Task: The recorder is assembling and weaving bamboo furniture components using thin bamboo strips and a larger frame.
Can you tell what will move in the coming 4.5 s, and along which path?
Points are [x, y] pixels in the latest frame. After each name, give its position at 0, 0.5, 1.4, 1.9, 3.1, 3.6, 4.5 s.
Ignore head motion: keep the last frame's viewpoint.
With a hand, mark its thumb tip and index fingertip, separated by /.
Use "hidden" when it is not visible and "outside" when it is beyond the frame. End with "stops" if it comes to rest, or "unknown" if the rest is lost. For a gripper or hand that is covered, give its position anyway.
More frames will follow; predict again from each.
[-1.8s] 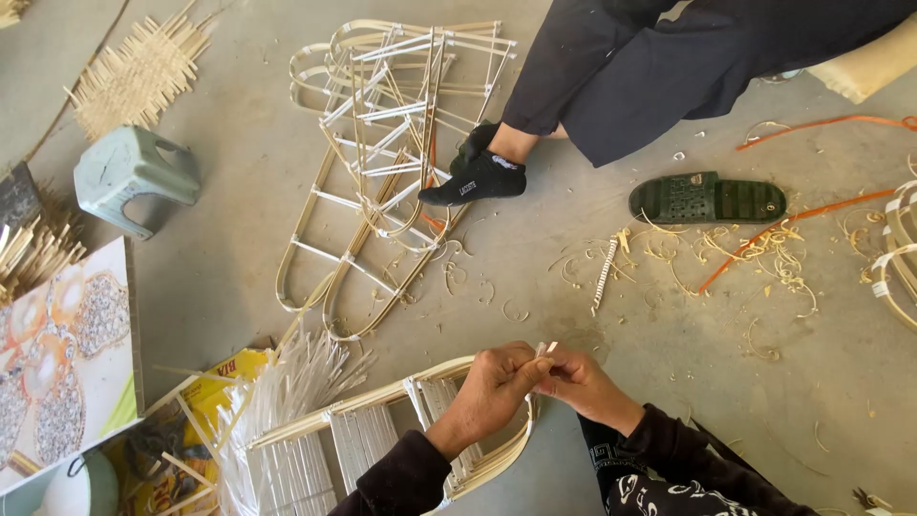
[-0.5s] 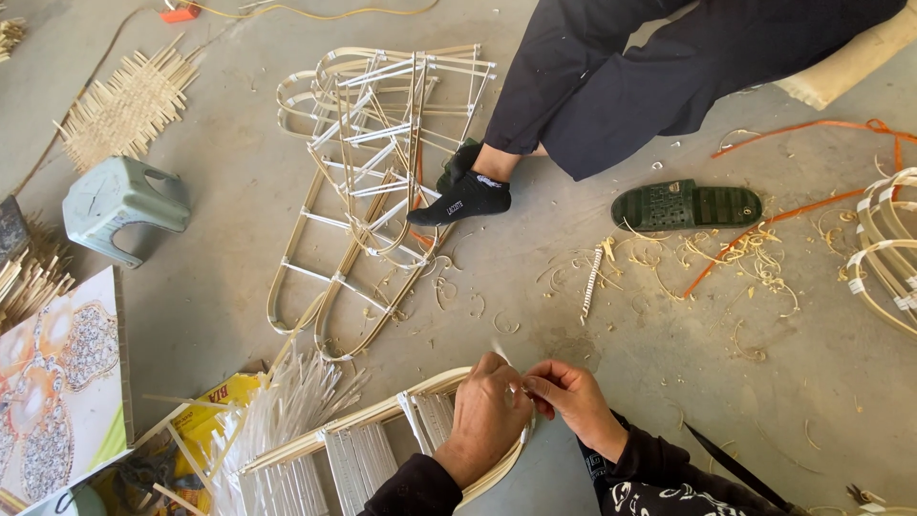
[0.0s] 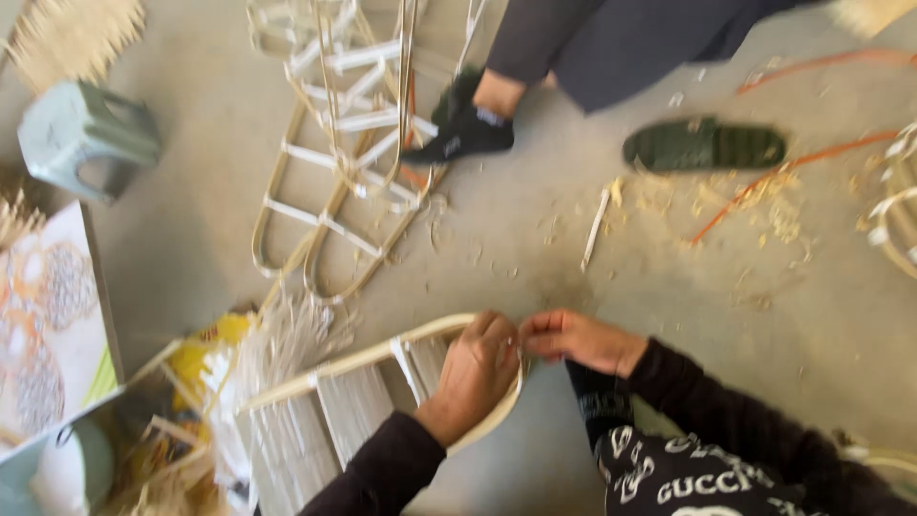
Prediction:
stack of arched bamboo frames: [375, 409] [375, 409] [400, 410] [374, 405] [403, 375] [391, 380] outside
white plastic tying strip: [519, 344] [524, 340] [552, 318] hidden hidden hidden hidden
left hand: [511, 347]/[511, 342] [526, 354]/[515, 348] [359, 368]/[359, 351] [336, 416]/[333, 396] [291, 346]/[338, 328] [271, 327]/[326, 299] outside/[179, 463]
right hand: [530, 343]/[520, 345] [537, 342]/[526, 345] [581, 314]/[576, 319] [543, 288]/[540, 290] [370, 267]/[377, 274] [375, 258]/[380, 274] [385, 293]/[383, 304]

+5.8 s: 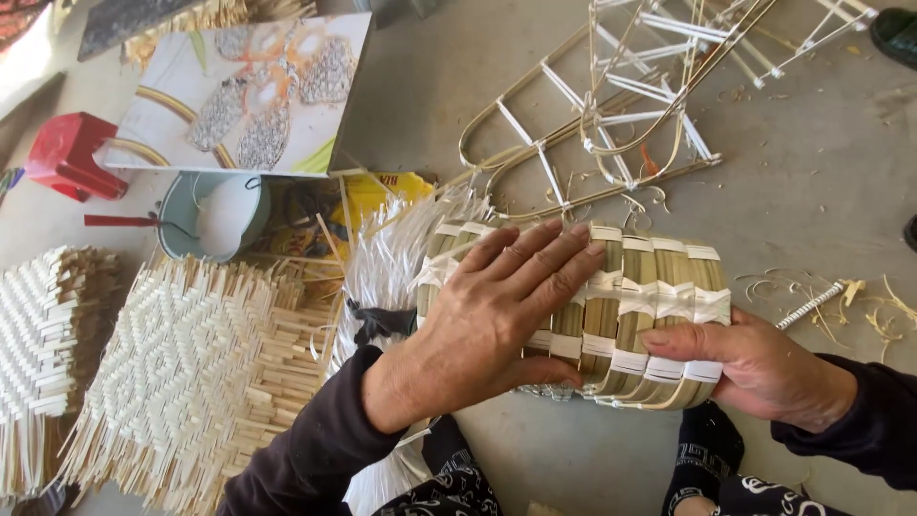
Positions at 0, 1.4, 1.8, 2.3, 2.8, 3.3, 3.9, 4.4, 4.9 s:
stack of arched bamboo frames: [576, 312] [568, 297] [565, 295] [561, 300] [620, 317] [612, 341] [595, 328] [550, 329] [585, 287]
left hand: [574, 394]/[597, 245] [589, 385]/[593, 225] [586, 377]/[584, 221] [428, 308]/[430, 239] [505, 358]/[525, 307] [511, 337]/[570, 323] [507, 362]/[535, 327] [509, 376]/[491, 318] [529, 296]/[515, 236]
right hand: [661, 328]/[616, 297] [633, 346]/[616, 276] [632, 339]/[610, 278] [643, 341]/[621, 284] [802, 324]/[762, 281] [577, 433]/[565, 237] [573, 421]/[550, 244] [574, 444]/[547, 266] [833, 274]/[789, 166]

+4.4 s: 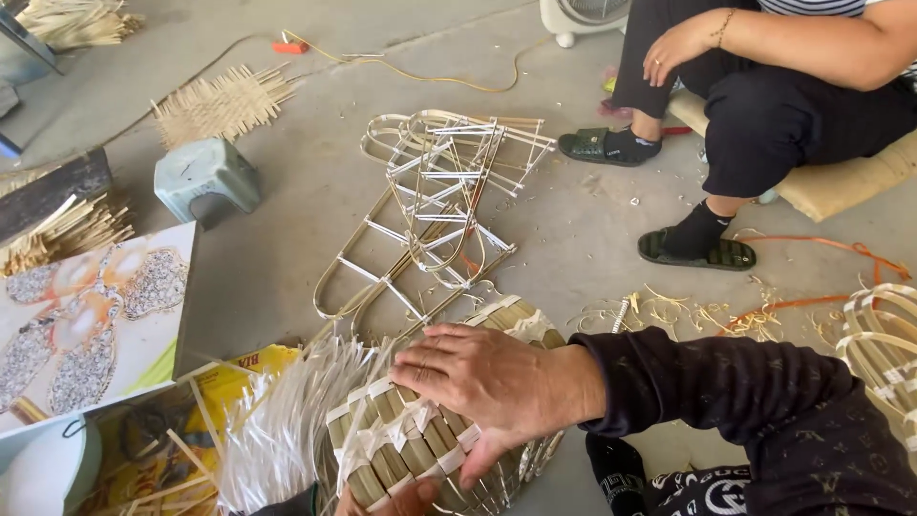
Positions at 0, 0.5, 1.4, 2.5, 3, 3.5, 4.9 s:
stack of arched bamboo frames: [437, 416] [436, 369] [461, 381] [470, 366] [482, 376] [493, 367] [439, 395]
left hand: [430, 480]/[398, 435] [393, 394]/[371, 355] [415, 278]/[405, 255] [405, 451]/[425, 448] [428, 477]/[461, 471] [407, 466]/[440, 454] [412, 476]/[381, 433]
right hand: [476, 497]/[397, 366] [551, 295]/[515, 243] [484, 342]/[484, 347] [559, 376]/[544, 379] [569, 422]/[557, 416] [586, 406]/[569, 401] [530, 397]/[511, 401]

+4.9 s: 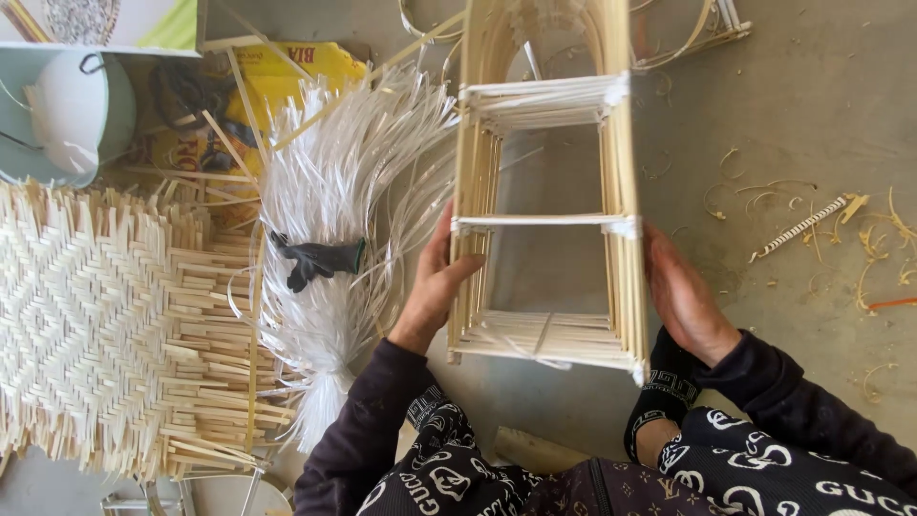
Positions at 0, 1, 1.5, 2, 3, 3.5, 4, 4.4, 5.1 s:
stack of arched bamboo frames: [547, 186] [511, 176] [643, 185] [623, 202] [597, 216] [607, 219] [626, 212] [617, 213] [595, 226]
white plastic tying strip: hidden hidden hidden hidden hidden [800, 230] [812, 227] [774, 249] [886, 218]
left hand: [481, 258]/[456, 195] [435, 254]/[437, 225] [492, 219]/[560, 154] [539, 246]/[591, 168] [537, 181]/[564, 125] [713, 249]/[768, 154] [751, 266]/[802, 189] [756, 303]/[784, 210] [759, 304]/[794, 208]
right hand: [662, 239]/[621, 226] [657, 318]/[634, 259] [622, 301]/[610, 273] [592, 330]/[576, 309] [650, 369]/[608, 346] [808, 202]/[779, 213] [818, 233]/[800, 240] [804, 235]/[794, 250] outside

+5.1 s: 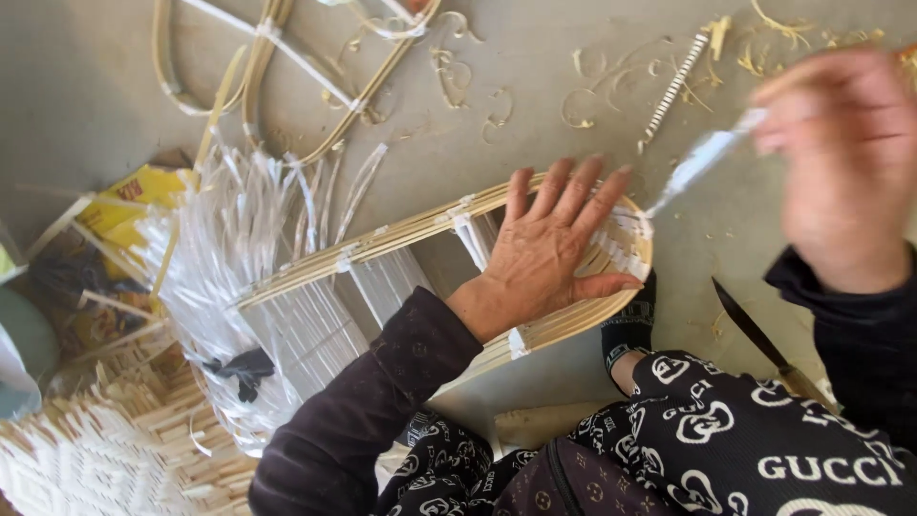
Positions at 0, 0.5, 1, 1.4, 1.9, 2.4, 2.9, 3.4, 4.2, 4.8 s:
stack of arched bamboo frames: [437, 301] [455, 315] [468, 289] [418, 328] [432, 311] [428, 315] [449, 305] [443, 306] [437, 309] [433, 311]
left hand: [636, 291]/[620, 170] [475, 308]/[403, 227] [500, 262]/[459, 213] [418, 277]/[387, 225] [451, 277]/[400, 223] [444, 275]/[401, 221] [445, 236]/[405, 198] [444, 241]/[398, 199] [445, 253]/[400, 205] [445, 258]/[396, 207]
right hand: [799, 91]/[773, 110] [433, 235]/[432, 215] [308, 362]/[299, 341] [208, 440]/[252, 426] [283, 399]/[312, 378] [325, 377]/[321, 351] [331, 358]/[330, 346] [322, 365]/[321, 351] [315, 384]/[316, 375] [324, 370]/[320, 361]

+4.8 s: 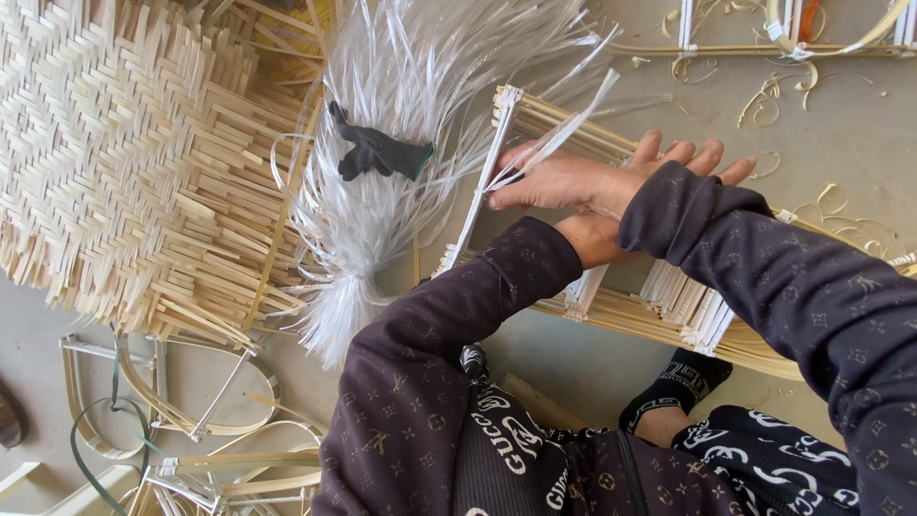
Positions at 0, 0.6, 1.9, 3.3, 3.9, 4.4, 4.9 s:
stack of arched bamboo frames: [645, 258] [666, 254] [704, 266] [677, 262] [674, 266] [667, 275] [660, 285]
white plastic tying strip: hidden hidden [888, 398] [896, 373] hidden hidden [849, 303]
left hand: [721, 235]/[750, 160] [699, 253]/[754, 171] [693, 239]/[779, 162] [671, 234]/[756, 164] [673, 235]/[749, 176] [721, 257]/[791, 162] [454, 122]/[459, 126]
right hand: [493, 202]/[483, 190] [625, 132]/[598, 98] [865, 352]/[883, 349] outside unknown

